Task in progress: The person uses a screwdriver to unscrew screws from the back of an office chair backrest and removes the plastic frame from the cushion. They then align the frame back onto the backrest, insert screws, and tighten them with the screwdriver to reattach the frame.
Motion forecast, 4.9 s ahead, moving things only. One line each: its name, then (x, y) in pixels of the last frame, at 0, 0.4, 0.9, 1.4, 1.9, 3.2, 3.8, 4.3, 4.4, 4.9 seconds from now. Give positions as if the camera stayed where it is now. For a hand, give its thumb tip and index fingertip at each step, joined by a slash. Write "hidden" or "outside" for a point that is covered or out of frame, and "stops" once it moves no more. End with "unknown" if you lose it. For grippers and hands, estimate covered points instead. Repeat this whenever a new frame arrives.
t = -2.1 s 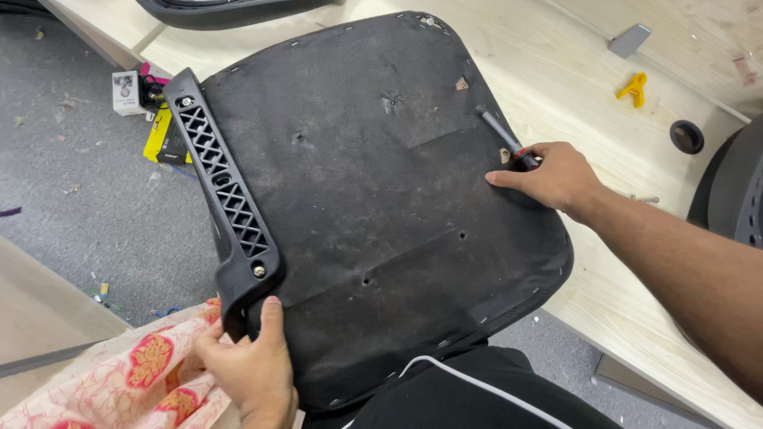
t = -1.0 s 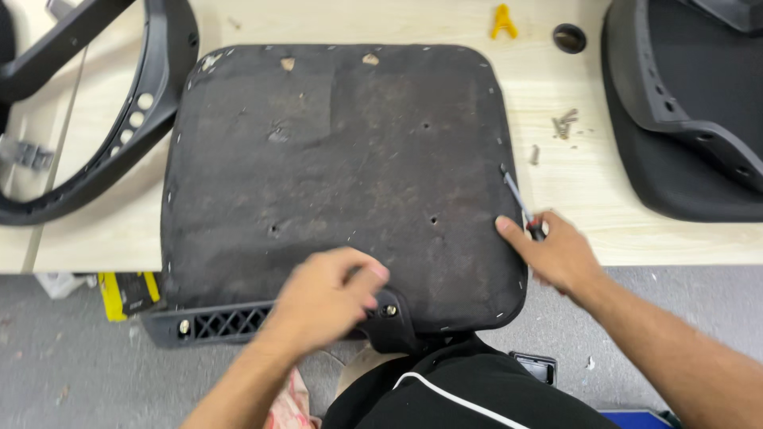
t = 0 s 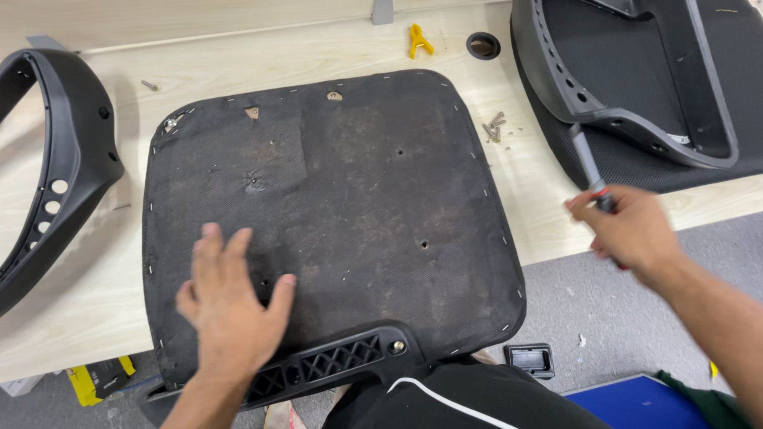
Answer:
screwdriver with black and red handle: (597, 185) (609, 126) (605, 136) (674, 105) (442, 243) (501, 137) (488, 149) (489, 151) (490, 150) (529, 129)
black plastic loop frame with holes: (632, 72) (632, 72) (636, 58) outside (280, 223) (349, 203) (373, 204) (375, 205) (377, 204) (347, 210)
left hand: (288, 282)/(238, 231) (334, 281)/(291, 232) (332, 279)/(286, 235) (290, 214)/(257, 196) (203, 245)/(162, 238) (390, 297)/(367, 266) (402, 300)/(366, 260) (401, 301)/(368, 259) (401, 298)/(369, 255) (396, 291)/(359, 255)
right hand: (572, 209)/(575, 214) (593, 156)/(621, 135) (608, 159)/(619, 157) (681, 144)/(673, 130) (478, 238)/(441, 219) (501, 164)/(510, 166) (493, 168)/(504, 171) (491, 172)/(508, 181) (490, 173)/(510, 182) (522, 153)/(521, 159)

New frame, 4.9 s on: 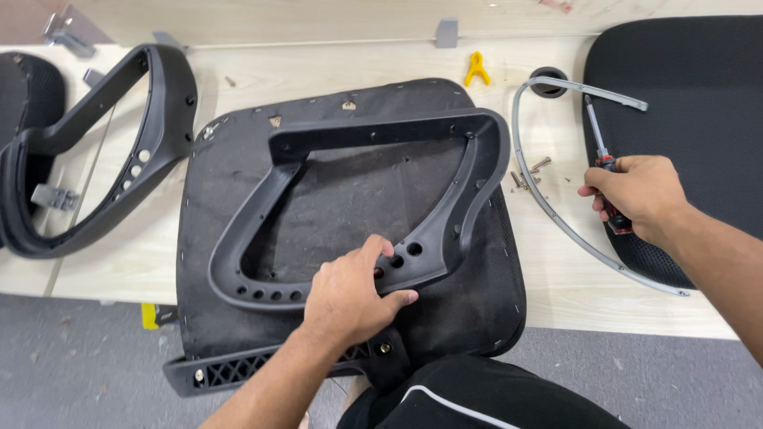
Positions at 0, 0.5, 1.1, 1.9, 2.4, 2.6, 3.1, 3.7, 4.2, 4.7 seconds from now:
screwdriver with black and red handle: (603, 156) (559, 219) (530, 246) (544, 249) (613, 213) (604, 194) (610, 207) (747, 149) (554, 120) (446, 187)
black plastic loop frame with holes: (364, 209) (367, 201) (328, 177) (302, 196) (325, 194) (325, 194) (325, 194) (341, 193) (331, 191) (331, 191)
curved silver trim strip: (525, 173) (525, 173) (525, 173) (525, 173) (525, 173) (530, 158) (563, 147) (668, 72) (424, 71) (357, 138)
left hand: (414, 296)/(387, 255) (350, 321)/(344, 269) (292, 297)/(299, 255) (217, 216)/(271, 202) (278, 251)/(283, 252) (273, 255)/(273, 256) (272, 254)/(271, 258) (296, 257)/(281, 247) (291, 249)/(254, 211) (338, 296)/(355, 269)
right hand: (590, 182)/(588, 188) (539, 242)/(538, 238) (508, 260)/(509, 257) (523, 261)/(524, 259) (583, 222)/(593, 223) (576, 226)/(595, 222) (604, 218)/(624, 214) (713, 142)/(728, 157) (490, 135)/(493, 149) (413, 182)/(415, 184)

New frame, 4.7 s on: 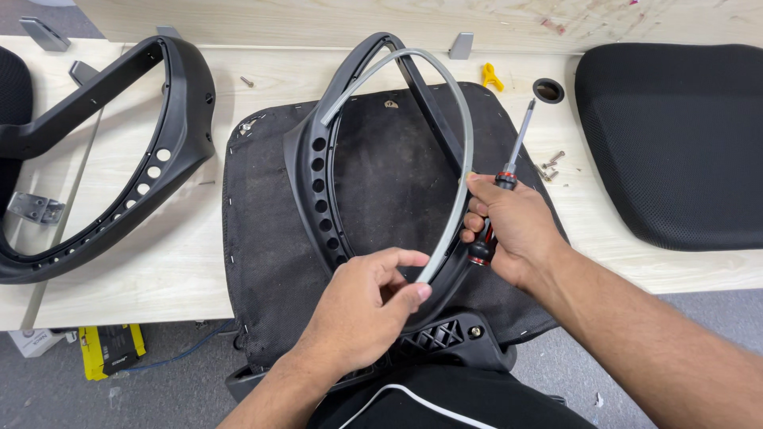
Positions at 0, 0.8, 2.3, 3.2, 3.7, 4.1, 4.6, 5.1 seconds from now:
screwdriver with black and red handle: (505, 180) (563, 145) (415, 302) (420, 275) (436, 243) (455, 217) (451, 212) (463, 203)
curved silver trim strip: (466, 125) (497, 181) (316, 236) (334, 228) (331, 227) (332, 223) (335, 229) (341, 232)
left hand: (427, 286)/(425, 261) (266, 227)/(261, 214) (314, 167)/(320, 179) (339, 213)/(316, 167) (344, 229)/(316, 167) (347, 232)/(313, 166) (365, 281)/(332, 167) (380, 293)/(334, 187)
right hand: (473, 176)/(470, 179) (527, 142)/(524, 156) (418, 314)/(426, 309) (432, 287)/(433, 275) (434, 277)/(449, 255) (443, 248)/(460, 206) (441, 263)/(469, 218) (455, 250)/(476, 197)

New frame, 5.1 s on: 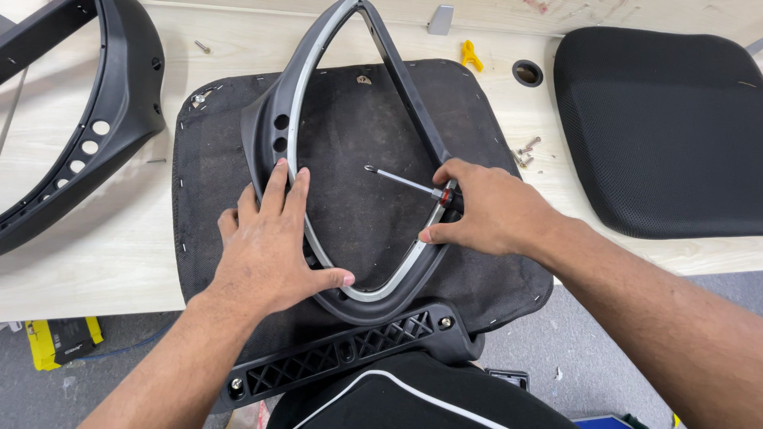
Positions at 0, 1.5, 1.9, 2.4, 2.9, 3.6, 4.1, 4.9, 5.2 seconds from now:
screwdriver with black and red handle: (436, 193) (443, 192) (437, 213) (444, 200) (449, 202) (449, 206) (451, 208) (454, 200) (460, 197)
curved silver trim strip: (305, 220) (305, 214) (305, 216) (306, 209) (302, 204) (288, 181) (288, 174) (289, 176) (295, 179)
left hand: (346, 285)/(300, 171) (348, 290)/(302, 169) (346, 262)/(299, 166) (347, 260)/(302, 164) (332, 162)/(308, 80) (317, 95)/(323, 18) (312, 79)/outside (321, 98)/(319, 7) (353, 206)/(339, 145)
right hand: (426, 242)/(450, 187) (431, 222)/(461, 172) (421, 227)/(440, 203) (418, 227)/(438, 195) (420, 227)/(437, 204) (419, 225)/(432, 204) (415, 220)/(431, 190) (423, 223)/(431, 196) (424, 217)/(432, 189)

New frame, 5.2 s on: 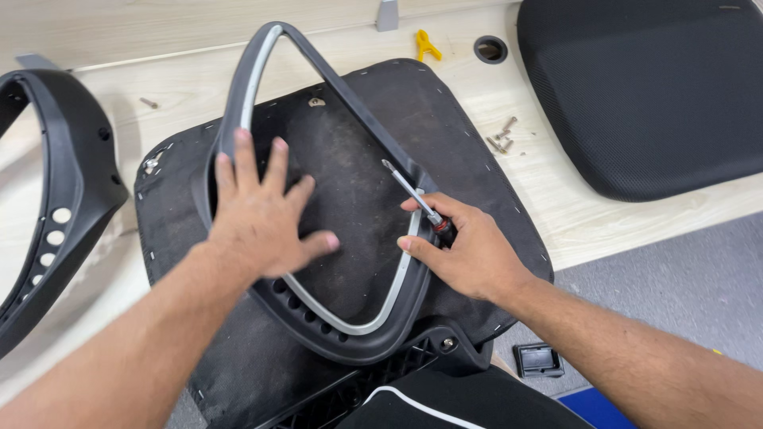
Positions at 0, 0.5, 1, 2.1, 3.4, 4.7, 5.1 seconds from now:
screwdriver with black and red handle: (433, 216) (432, 214) (435, 218) (438, 227) (453, 233) (461, 229) (466, 238)
black plastic loop frame with holes: (316, 200) (312, 197) (316, 201) (321, 203) (326, 202) (320, 215) (280, 147)
curved silver trim strip: (259, 236) (262, 238) (266, 239) (267, 241) (273, 243) (261, 254) (333, 167)
left hand: (329, 243)/(303, 181) (394, 328)/(365, 346) (376, 332)/(351, 347) (381, 312)/(370, 319) (297, 193)/(264, 153) (424, 311)/(397, 280) (296, 196)/(293, 208)
right hand: (399, 245)/(403, 211) (400, 248)/(406, 213) (405, 246)/(410, 206) (404, 250)/(406, 206) (416, 244)/(426, 264) (420, 224)/(426, 251) (441, 214)/(424, 256)

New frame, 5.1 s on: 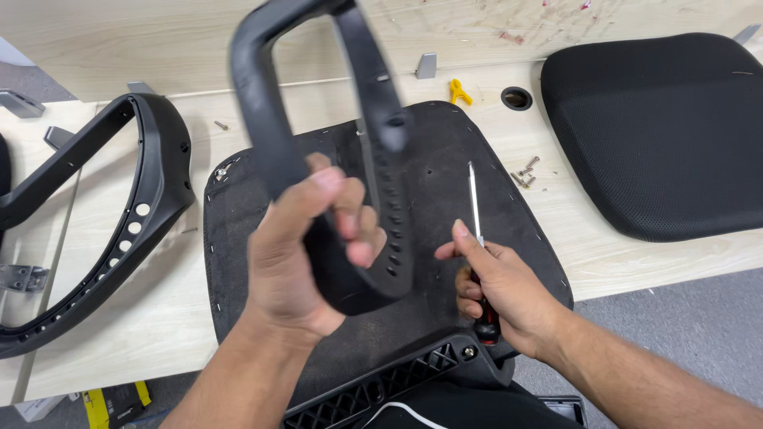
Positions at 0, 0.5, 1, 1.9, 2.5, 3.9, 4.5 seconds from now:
screwdriver with black and red handle: (480, 248) (486, 263) (481, 235) (389, 181) (416, 164) (401, 172) (393, 185)
black plastic loop frame with holes: (328, 149) (348, 232) (368, 230) (370, 224) stops
left hand: (337, 187)/(333, 199) (274, 291)/(283, 289) (313, 305)/(322, 294) (327, 296)/(330, 301) (319, 299)/(328, 300) (327, 300)/(335, 304) (325, 297)/(333, 303)
right hand: (458, 224)/(441, 264) (453, 265)/(460, 270) (464, 263)/(468, 257) (392, 206)/(386, 195) (397, 174)/(399, 170) (398, 189)/(408, 190) (400, 200)/(399, 187)

